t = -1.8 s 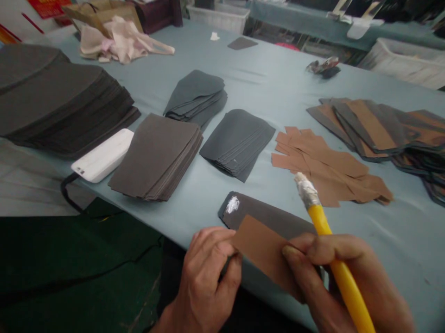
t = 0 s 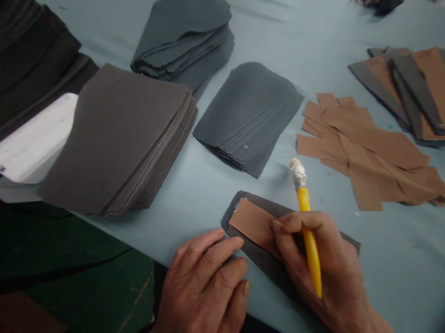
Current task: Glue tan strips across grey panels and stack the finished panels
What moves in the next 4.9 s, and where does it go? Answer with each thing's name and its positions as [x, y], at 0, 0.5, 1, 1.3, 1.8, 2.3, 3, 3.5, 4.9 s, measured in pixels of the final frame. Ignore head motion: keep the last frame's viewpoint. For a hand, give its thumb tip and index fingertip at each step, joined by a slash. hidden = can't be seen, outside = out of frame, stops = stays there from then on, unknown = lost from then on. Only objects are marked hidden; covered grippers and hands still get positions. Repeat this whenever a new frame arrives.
yellow-handled glue brush: [307, 225] [306, 225] [305, 223] [305, 222] [303, 220] [294, 218] [410, 259] [405, 260] [377, 261]
tan strip: [275, 233] [276, 233] [279, 233] [279, 233] [289, 237] [297, 242] [309, 249] [308, 250] [299, 247]
left hand: [233, 272]/[245, 267] [229, 256]/[246, 247] [242, 237]/[256, 227] [243, 233]/[255, 222] [245, 232]/[256, 222] [251, 229]/[262, 210] [251, 227]/[257, 211] [255, 233]/[262, 217] [248, 228]/[255, 216]
right hand: [279, 224]/[283, 232] [281, 225]/[284, 232] [280, 226]/[283, 234] [278, 223]/[283, 233] [281, 225]/[282, 232] [276, 232]/[276, 231] [370, 261]/[375, 261] [360, 261]/[374, 268] [345, 270]/[341, 280]

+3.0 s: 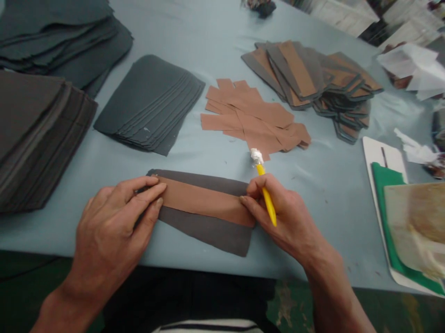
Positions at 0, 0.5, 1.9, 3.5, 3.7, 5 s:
yellow-handled glue brush: [265, 187] [267, 189] [253, 196] [245, 180] [234, 179] [275, 207]
tan strip: [206, 203] [206, 204] [201, 204] [196, 205] [190, 209] hidden
grey tapered panel: [206, 212] [206, 212] [206, 212] [202, 217] [198, 221] hidden
left hand: [155, 200]/[165, 186] [158, 203]/[166, 189] [152, 201]/[162, 191] [174, 292]/[183, 290] [179, 301]/[181, 307] unknown
right hand: [248, 198]/[250, 196] [247, 201]/[252, 202] [238, 211]/[235, 218] [222, 198]/[223, 191] [211, 197]/[214, 192] [244, 215]/[251, 212]

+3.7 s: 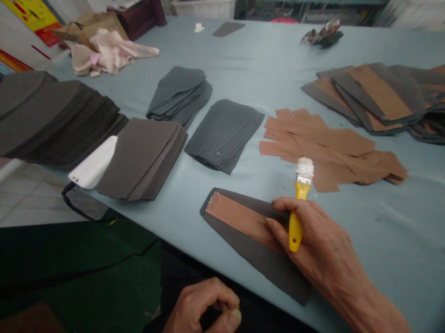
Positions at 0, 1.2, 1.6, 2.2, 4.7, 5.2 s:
yellow-handled glue brush: [300, 203] [357, 245] [424, 274] outside outside [411, 80]
tan strip: [250, 223] hidden hidden [317, 224] hidden hidden
grey tapered panel: [254, 237] hidden hidden [302, 226] hidden hidden
right hand: [272, 216]/[275, 212] [313, 244]/[321, 244] [362, 258]/[365, 260] [434, 267]/[430, 267] outside [357, 104]/[372, 99]

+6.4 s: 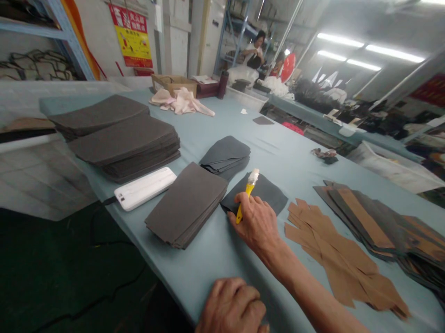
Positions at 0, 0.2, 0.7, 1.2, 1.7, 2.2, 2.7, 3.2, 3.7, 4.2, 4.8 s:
yellow-handled glue brush: [247, 195] [247, 195] [274, 200] [415, 231] outside hidden [340, 312] outside outside outside outside
grey panel with glossy maroon reverse: [257, 194] [255, 195] [252, 197] [309, 208] [413, 330] outside outside outside outside outside outside
left hand: [264, 310]/[262, 312] [264, 310]/[260, 314] [253, 315]/[265, 307] [249, 302]/[254, 281] [253, 297]/[245, 270] [260, 304]/[254, 283] [249, 296]/[243, 277] [262, 302]/[267, 287] [268, 290]/[280, 270] [267, 279]/[266, 286] [274, 328]/outside
right hand: [234, 213]/[236, 204] [234, 206]/[236, 200] [260, 204]/[261, 204] [370, 217]/[379, 223] outside outside [310, 309]/[317, 310] outside outside outside outside

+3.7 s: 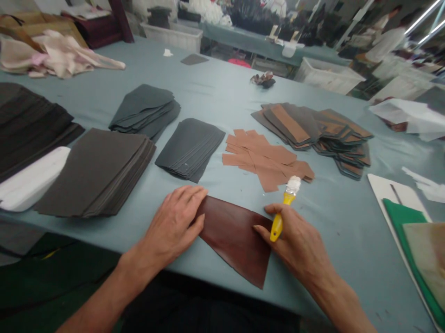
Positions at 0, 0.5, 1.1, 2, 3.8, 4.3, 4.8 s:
yellow-handled glue brush: [284, 208] [279, 211] [351, 262] [299, 264] hidden hidden [212, 291]
grey panel with glossy maroon reverse: [235, 236] [236, 235] [242, 233] [238, 246] [228, 247] stops
left hand: [200, 213]/[209, 194] [200, 206]/[201, 211] [193, 235]/[211, 230] [223, 251]/[232, 248] unknown
right hand: [260, 222]/[267, 212] [264, 224]/[266, 219] [299, 272]/[317, 281] [276, 269]/[279, 276] unknown

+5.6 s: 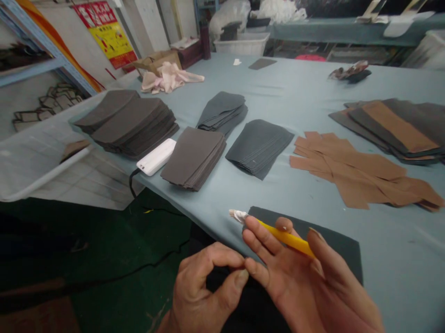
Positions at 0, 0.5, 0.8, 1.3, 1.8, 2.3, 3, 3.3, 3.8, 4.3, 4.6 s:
yellow-handled glue brush: [286, 239] [275, 235] [283, 237] [357, 234] [332, 223] [340, 222] [363, 218] [355, 218] [346, 217] [342, 216] [342, 218]
left hand: [245, 265]/[246, 273] [248, 275]/[243, 263] [252, 259]/[250, 253] [268, 278]/[271, 277] [271, 249]/[280, 248] [258, 230]/[269, 230] [259, 234]/[270, 236] [260, 231]/[271, 234] [260, 229]/[270, 233] [265, 229]/[273, 235] [266, 231]/[273, 236]
right hand: [310, 226]/[281, 230] [302, 230]/[276, 231] [308, 244]/[277, 239] [407, 227]/[350, 224] [365, 211]/[325, 216] [356, 212]/[332, 216] [379, 203]/[357, 216] [370, 204]/[350, 215] [356, 203]/[340, 214] [353, 203]/[339, 213] [350, 206]/[337, 214]

